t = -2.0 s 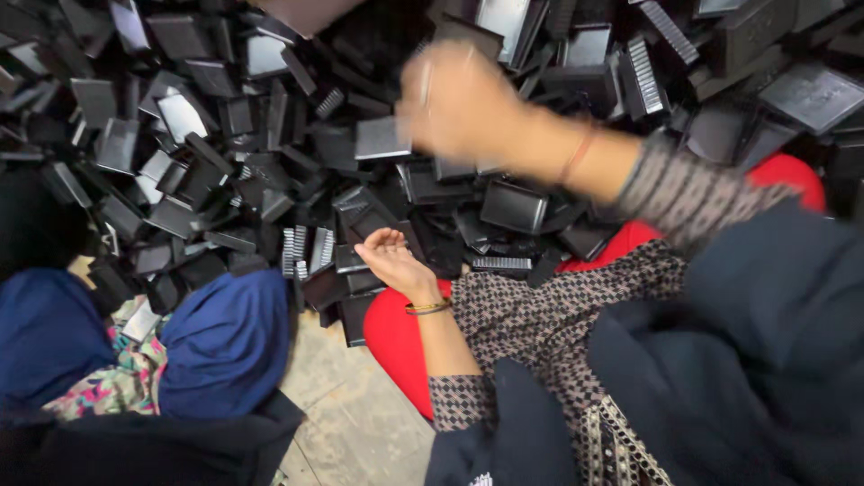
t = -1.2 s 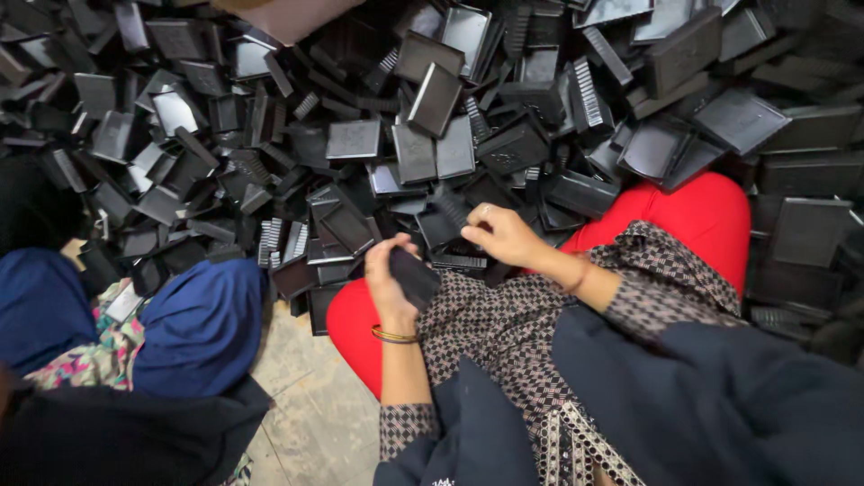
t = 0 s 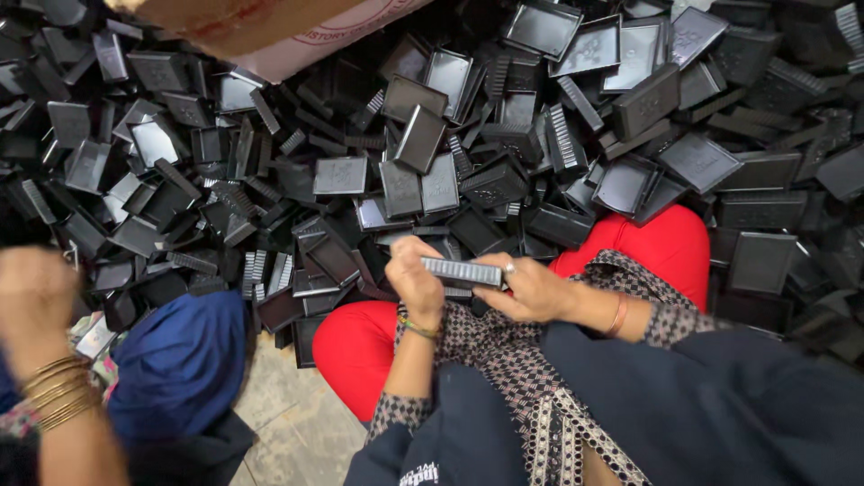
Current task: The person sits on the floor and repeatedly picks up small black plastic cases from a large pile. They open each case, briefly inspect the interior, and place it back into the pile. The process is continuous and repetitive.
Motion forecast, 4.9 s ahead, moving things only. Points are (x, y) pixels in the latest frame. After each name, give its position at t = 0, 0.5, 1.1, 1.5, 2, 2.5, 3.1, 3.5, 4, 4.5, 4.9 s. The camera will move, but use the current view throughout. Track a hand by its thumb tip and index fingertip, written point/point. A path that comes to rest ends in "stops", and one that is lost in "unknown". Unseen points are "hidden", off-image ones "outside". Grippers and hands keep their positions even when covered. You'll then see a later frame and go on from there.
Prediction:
black plastic case half: hidden (438, 257) (474, 271) (365, 308) (460, 264) (465, 266) (449, 263) (460, 249) (449, 239) hidden hidden
black ribbed case half: hidden hidden hidden (433, 248) (466, 223) (459, 256) (449, 258) (461, 236) (447, 231) hidden hidden
black plastic case half: (420, 140) (420, 140) (420, 140) (420, 140) (420, 140) (420, 140) (420, 140) (420, 140) (420, 140) (420, 140) (434, 175)
left hand: (405, 248)/(431, 247) (376, 243)/(401, 233) (464, 248)/(469, 246) (337, 280)/(338, 272) (429, 217)/(446, 215) (412, 222)/(444, 222) (382, 225)/(431, 217) (391, 223)/(433, 199) (446, 221)/(425, 188) (404, 221)/(409, 210) (428, 211)/(424, 203)

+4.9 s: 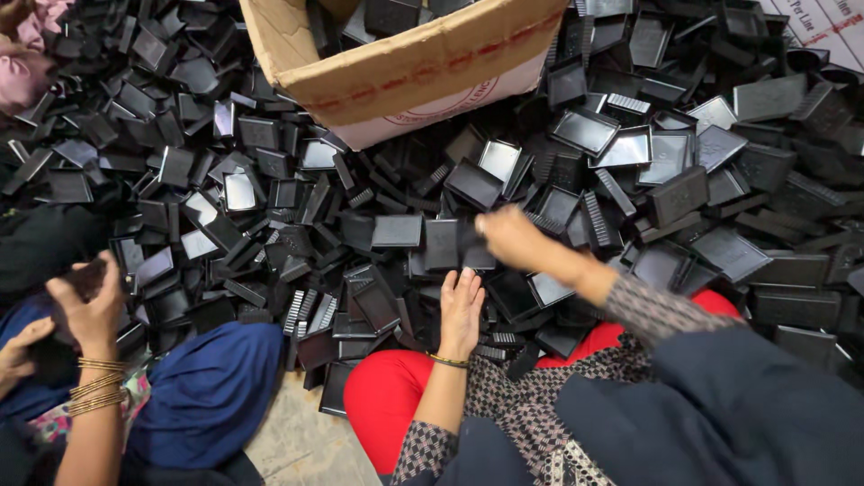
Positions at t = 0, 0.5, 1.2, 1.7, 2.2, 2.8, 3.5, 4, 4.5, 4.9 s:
black plastic case half: (474, 243) (443, 327) (472, 305) (485, 297) hidden hidden hidden hidden hidden hidden
black plastic case half: (483, 246) (483, 246) (483, 246) (483, 246) (483, 246) (480, 239) (447, 296) (499, 297) (485, 301) (488, 300)
black plastic case half: (474, 184) (474, 184) (474, 184) (474, 184) (474, 184) (474, 184) (474, 185) (492, 271) (496, 298) (494, 300)
left hand: (462, 277)/(457, 269) (420, 300)/(423, 292) (424, 261)/(459, 249) (431, 264)/(465, 260) (413, 270)/(436, 261) (437, 271)/(447, 272) (440, 272)/(431, 255) (476, 272)/(483, 268) (423, 266)/(463, 252) (489, 283)/(475, 255)
right hand: (485, 241)/(480, 233) (425, 225)/(425, 207) (489, 296)/(485, 265) (502, 318)/(500, 285) (489, 43)/(493, 24) (498, 260)/(488, 233) (467, 218)/(471, 202) (514, 277)/(511, 261) (499, 323)/(495, 286) (506, 307)/(496, 283)

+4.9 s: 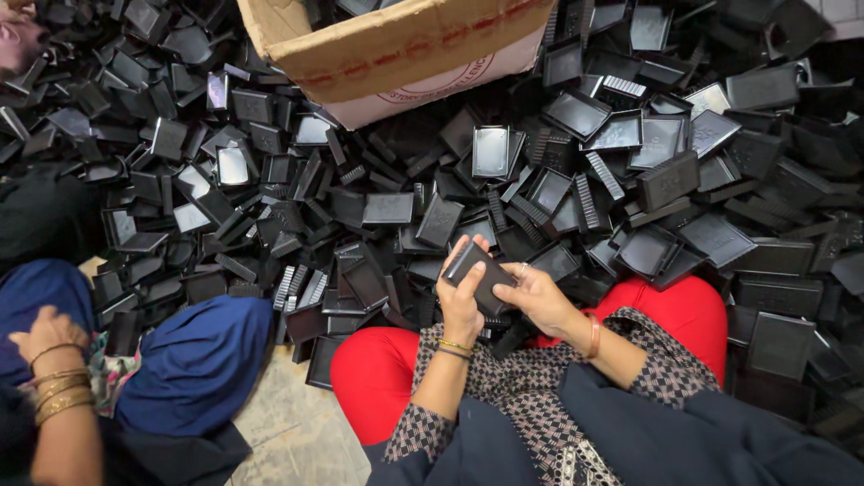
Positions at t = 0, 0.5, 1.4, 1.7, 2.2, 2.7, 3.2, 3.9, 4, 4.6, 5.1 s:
black plastic case half: hidden hidden hidden (464, 284) (479, 313) (475, 281) (475, 281) hidden hidden hidden hidden
black ribbed case half: hidden hidden hidden hidden (477, 234) (485, 252) (478, 271) hidden hidden hidden hidden
glossy black case half: (490, 151) (490, 151) (496, 153) (472, 173) (472, 173) (472, 173) (472, 173) (462, 181) (461, 182) (438, 299) (492, 284)
left hand: (480, 265)/(467, 237) (444, 268)/(459, 266) (441, 265)/(465, 270) (447, 261)/(449, 242) (457, 264)/(481, 272) (431, 242)/(464, 232) (427, 248)/(461, 249) (418, 270)/(439, 268) (427, 267)/(439, 266) (428, 287)/(419, 268) (480, 247)/(483, 247)
right hand: (495, 289)/(487, 266) (500, 5)/outside (495, 196)/(496, 193) (470, 245)/(472, 245) (502, 239)/(501, 221) (487, 276)/(489, 247) (493, 308)/(494, 272) (460, 160)/(456, 147) (465, 195)/(461, 188) (497, 184)/(495, 181) (501, 277)/(516, 228)

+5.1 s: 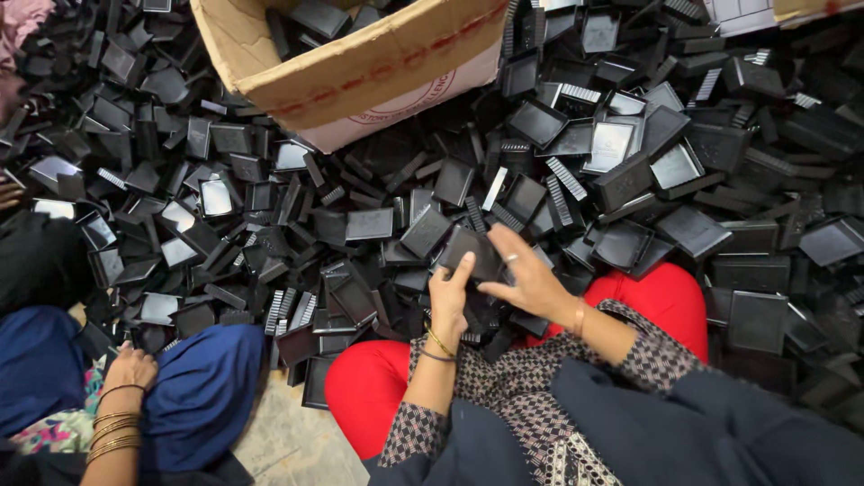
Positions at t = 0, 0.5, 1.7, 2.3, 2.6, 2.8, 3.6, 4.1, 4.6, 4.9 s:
black ribbed case half: (471, 254) (472, 273) hidden hidden hidden hidden hidden hidden hidden hidden
black plastic case half: hidden hidden (463, 262) (408, 321) (458, 303) (465, 295) (471, 303) (466, 311) hidden hidden
black ribbed case half: (425, 231) (425, 231) (425, 231) (423, 237) (452, 276) (468, 284) (477, 293) (470, 297) hidden hidden
left hand: (466, 255)/(469, 255) (424, 253)/(448, 237) (415, 296)/(414, 289) (356, 297)/(395, 279) (410, 260)/(441, 250) (417, 263)/(454, 253) (422, 265)/(464, 264) (424, 272)/(447, 290) (393, 258)/(416, 249) (437, 266)/(453, 268)
right hand: (488, 283)/(498, 233) (475, 299)/(476, 257) (465, 256)/(475, 248) (439, 255)/(419, 224) (455, 288)/(451, 259) (469, 310)/(464, 273) (476, 332)/(471, 296) (476, 323)/(479, 300) (449, 68)/(455, 33) (519, 152)/(528, 134)

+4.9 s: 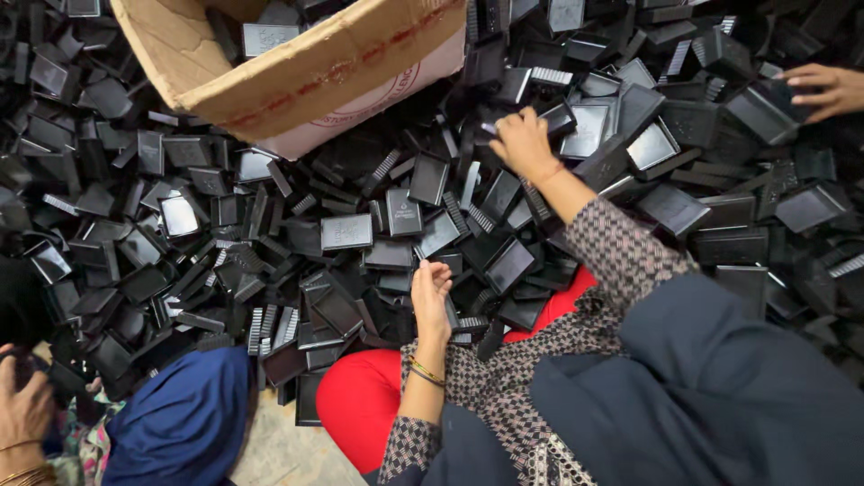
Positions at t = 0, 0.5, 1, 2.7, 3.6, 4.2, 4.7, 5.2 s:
black plastic case half: (497, 130) (421, 288) (457, 315) hidden hidden hidden hidden hidden
black plastic case half: hidden hidden hidden hidden (380, 349) (460, 293) (453, 293) hidden
black ribbed case half: hidden hidden hidden hidden (394, 254) (471, 272) (453, 285) hidden
left hand: (421, 266)/(438, 267) (403, 263)/(390, 249) (444, 271)/(447, 275) (366, 293)/(382, 280) (348, 320)/(351, 314) (407, 258)/(442, 239) (448, 273)/(432, 245) (393, 291)/(392, 280)
right hand: (493, 144)/(501, 125) (500, 231)/(512, 212) (524, 223)/(530, 201) (395, 90)/(410, 72) (403, 268)/(402, 253) (478, 301)/(478, 255) (469, 290)/(459, 270) unknown

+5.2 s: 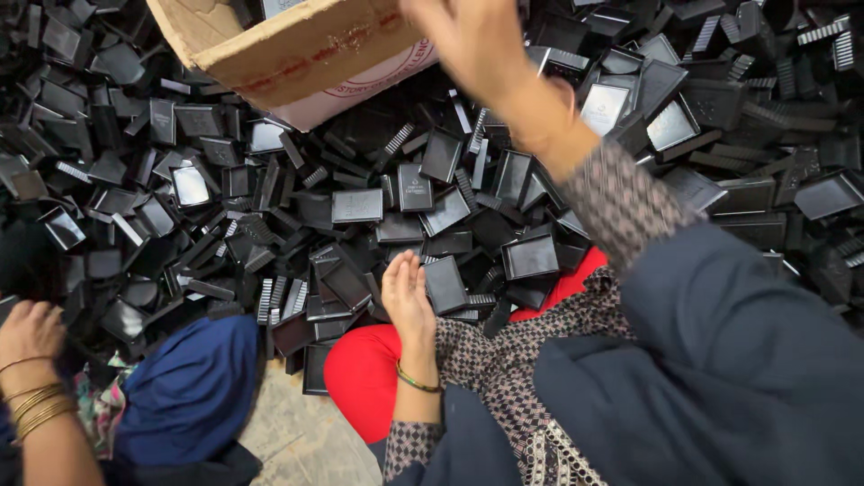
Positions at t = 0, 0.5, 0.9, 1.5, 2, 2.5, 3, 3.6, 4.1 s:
black plastic case half: (531, 257) (473, 251) (439, 288) (478, 273) (471, 262) (468, 261) hidden hidden hidden
black ribbed case half: hidden hidden hidden (482, 227) (475, 248) (468, 253) hidden hidden hidden
black plastic case half: hidden hidden hidden hidden hidden hidden hidden (409, 234) (391, 298)
black ribbed case half: (444, 285) (444, 285) (444, 285) (444, 285) (444, 285) (444, 285) (444, 285) (444, 285) (436, 268)
left hand: (401, 266)/(400, 255) (468, 260)/(452, 223) (409, 258)/(417, 260) (445, 227)/(466, 219) (412, 233)/(449, 214) (467, 244)/(453, 216) (349, 278)/(345, 271) (393, 271)/(383, 256) (356, 276)/(358, 272)

